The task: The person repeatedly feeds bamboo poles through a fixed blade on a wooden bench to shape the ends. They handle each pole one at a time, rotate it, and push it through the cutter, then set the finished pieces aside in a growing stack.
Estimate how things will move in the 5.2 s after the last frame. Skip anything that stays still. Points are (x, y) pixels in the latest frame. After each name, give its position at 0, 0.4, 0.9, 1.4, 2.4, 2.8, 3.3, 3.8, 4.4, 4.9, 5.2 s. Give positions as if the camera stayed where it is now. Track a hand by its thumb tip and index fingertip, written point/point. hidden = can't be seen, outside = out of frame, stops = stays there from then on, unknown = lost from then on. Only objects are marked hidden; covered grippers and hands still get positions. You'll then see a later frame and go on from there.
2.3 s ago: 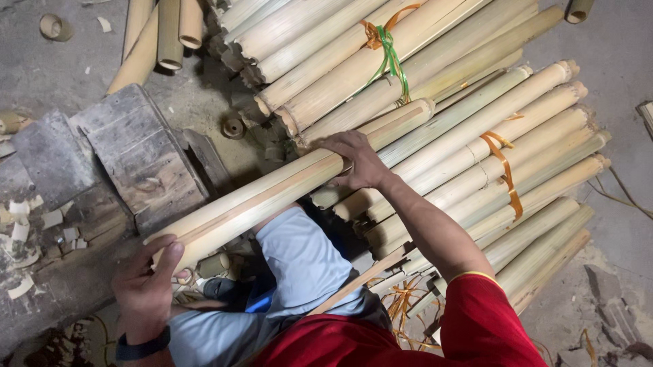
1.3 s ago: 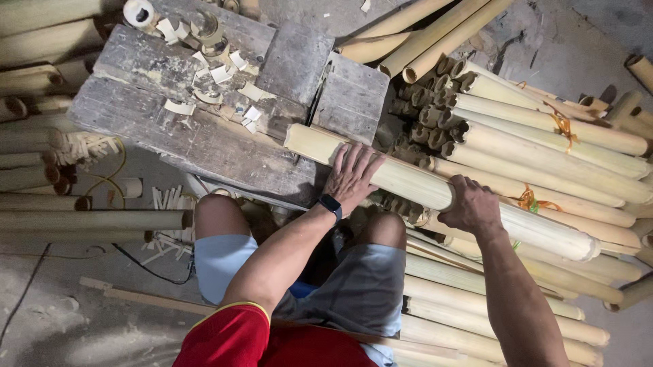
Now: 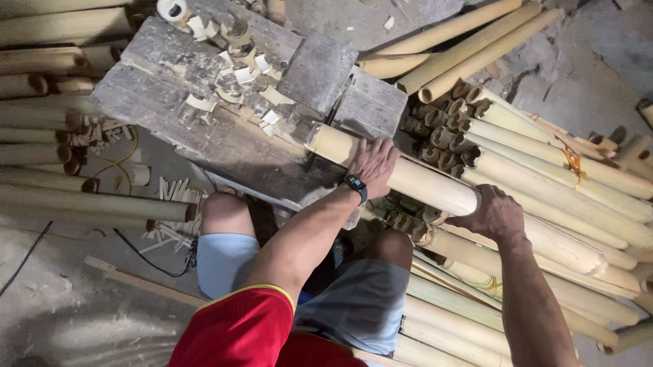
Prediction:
cream bamboo pole: (454, 199) (459, 197) (460, 196) (460, 194) (426, 239) (416, 264) (426, 277) (499, 303) (532, 281) (396, 237) (425, 235)
thin bamboo measuring strip: (449, 178) (456, 178) hidden hidden (434, 214) (417, 257) (422, 277) (487, 316) (520, 303) (394, 218) hidden
left hand: (384, 183)/(394, 149) (397, 184)/(405, 148) (388, 169)/(399, 143) (388, 162)/(398, 140) (371, 212)/(335, 158) (374, 237)/(354, 214) (385, 272)/(367, 261) (340, 253)/(347, 241) (349, 265)/(361, 229) (383, 205)/(393, 192) (385, 193)/(380, 179)
right hand: (448, 223)/(480, 190) (453, 220)/(474, 192) (450, 211)/(475, 197) (454, 204)/(466, 182) (476, 244)/(471, 251) (450, 278)/(447, 262) (466, 287)/(442, 270) (553, 317)/(541, 288) (626, 304)/(621, 282) (423, 290)/(428, 248) (436, 263)/(459, 241)

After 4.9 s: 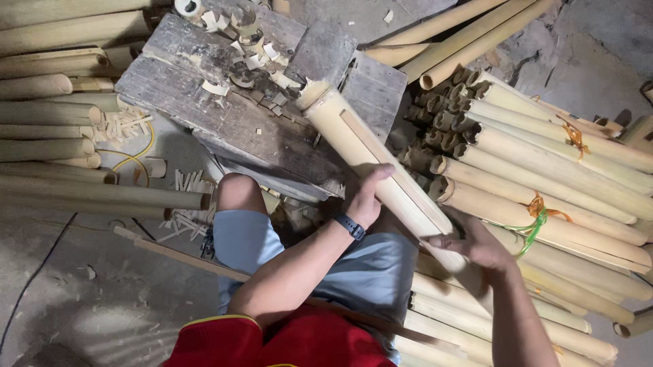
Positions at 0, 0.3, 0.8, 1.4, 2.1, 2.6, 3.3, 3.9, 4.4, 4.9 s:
cream bamboo pole: (403, 199) (430, 197) (443, 213) (434, 175) (432, 170) (436, 168) (444, 160) (488, 253) outside outside
thin bamboo measuring strip: (400, 180) hidden hidden hidden hidden hidden hidden (541, 354) outside outside
left hand: (389, 165)/(398, 158) (391, 156)/(386, 144) (305, 23)/outside (384, 166)/(396, 129) (377, 146)/(386, 125) (392, 160)/(395, 122) (384, 150)/(395, 118) (309, 109)/(297, 86) (267, 92)/(263, 94) (374, 248)/(379, 231)
right hand: (431, 246)/(434, 210) (443, 227)/(464, 205) (446, 235)/(463, 207) (434, 193)/(446, 165) (437, 198)/(456, 163) (442, 195)/(458, 168) (443, 187)/(463, 160) (484, 304)/(511, 291) outside outside

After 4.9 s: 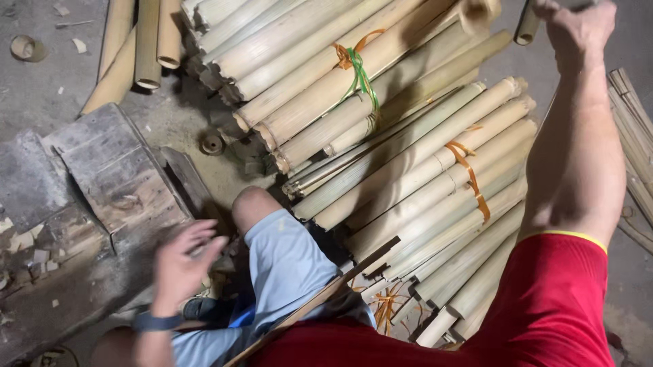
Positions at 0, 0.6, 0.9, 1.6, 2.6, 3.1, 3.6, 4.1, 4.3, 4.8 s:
pale green bamboo pole: (393, 148) (390, 151) (374, 155) (253, 220) (285, 103) (283, 90) (280, 86) (278, 81) (277, 77) (275, 74)
thin bamboo measuring strip: (552, 105) (444, 210) (416, 219) (241, 223) (220, 136) (211, 97) (205, 92) (199, 86) hidden hidden
left hand: (220, 239)/(212, 221) (322, 238)/(308, 200) (309, 216)/(303, 194) (111, 335)/(115, 320) (168, 169)/(116, 145) (160, 157)/(132, 133) (171, 147)/(132, 126) (168, 147)/(119, 122) (154, 151)/(115, 120) (147, 141)/(105, 112)
right hand: outside/(549, 8) (453, 254)/(449, 254) (426, 235)/(427, 220) (255, 225)/(244, 212) (240, 133)/(223, 109) (236, 122)/(233, 81) (222, 121)/(226, 79) (222, 122)/(222, 83) (210, 120)/(220, 83) (177, 99)/(224, 92)

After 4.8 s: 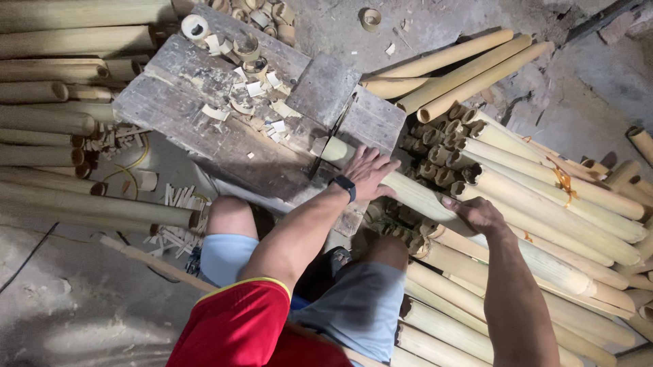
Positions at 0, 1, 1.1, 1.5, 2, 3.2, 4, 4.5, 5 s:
pale green bamboo pole: (456, 217) (382, 274) (387, 274) (470, 295) (576, 316) (428, 227) (428, 213) (429, 211) (434, 209)
thin bamboo measuring strip: hidden (380, 267) (385, 269) (458, 314) hidden hidden (428, 199) (432, 198) hidden
left hand: (400, 196)/(403, 157) (293, 223)/(275, 214) (291, 224)/(273, 215) (301, 165)/(300, 155) (300, 122)/(297, 118) (377, 216)/(386, 181) (374, 190)/(380, 167) (390, 204)/(391, 169) (391, 206)/(392, 164)
right hand: (438, 197)/(452, 216) (393, 283)/(399, 270) (388, 287)/(386, 279) (464, 284)/(454, 278) (520, 324)/(544, 323) (442, 246)/(449, 228) (438, 239)/(459, 218) (437, 237)/(461, 218) (441, 227)/(465, 223)

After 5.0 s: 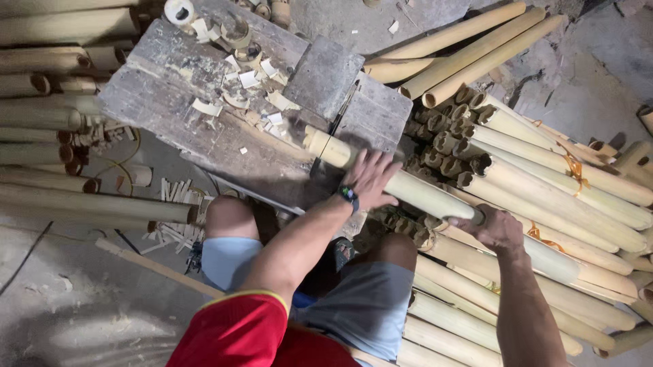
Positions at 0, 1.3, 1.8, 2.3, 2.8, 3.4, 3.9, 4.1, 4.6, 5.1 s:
pale green bamboo pole: (442, 205) (588, 354) hidden hidden hidden hidden hidden hidden hidden hidden
cream bamboo pole: hidden (509, 344) (508, 348) (497, 348) (404, 341) (408, 310) (433, 267) (437, 246) (452, 223) (453, 214)
thin bamboo measuring strip: hidden outside outside outside (397, 323) (410, 300) hidden hidden hidden hidden
left hand: (398, 203)/(398, 159) (273, 191)/(275, 184) (421, 311)/(430, 298) (413, 331)/(417, 297) (257, 273)/(269, 252) (279, 224)/(275, 215) (295, 109)/(285, 59) (371, 197)/(385, 193) (389, 194)/(398, 170) (401, 206)/(408, 170)
right hand: (449, 223)/(473, 217) outside outside outside (430, 362)/(435, 344) (421, 328)/(434, 310) (442, 290)/(457, 270) (445, 261)/(455, 241) (447, 241)/(469, 220) (450, 229)/(473, 214)

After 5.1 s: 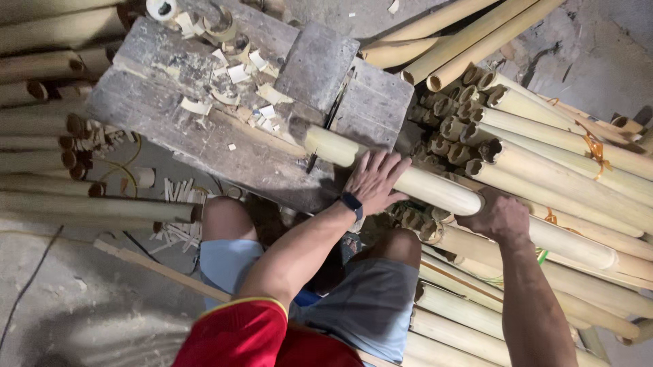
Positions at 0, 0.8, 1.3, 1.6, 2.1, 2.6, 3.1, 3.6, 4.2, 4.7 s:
cream bamboo pole: (459, 199) (463, 210) (364, 268) (358, 308) (369, 304) (485, 201) (406, 224) (429, 200) (436, 194) (445, 190)
thin bamboo measuring strip: hidden hidden (366, 256) (350, 283) (350, 287) (385, 249) (415, 216) (430, 183) (439, 176) (448, 172)
left hand: (402, 194)/(408, 156) (415, 196)/(408, 153) (260, 222)/(230, 202) (222, 236)/(207, 226) (253, 268)/(234, 252) (386, 283)/(393, 215) (385, 187)/(376, 185) (385, 198)/(395, 161) (388, 187)/(396, 146) (397, 189)/(402, 147)
right hand: (455, 215)/(479, 198) (455, 232)/(476, 212) (401, 284)/(410, 266) (378, 308)/(390, 288) (378, 284)/(363, 266) (484, 298)/(492, 267) (431, 263)/(455, 252) (456, 234)/(470, 208) (457, 221)/(479, 200) (459, 221)/(492, 198)

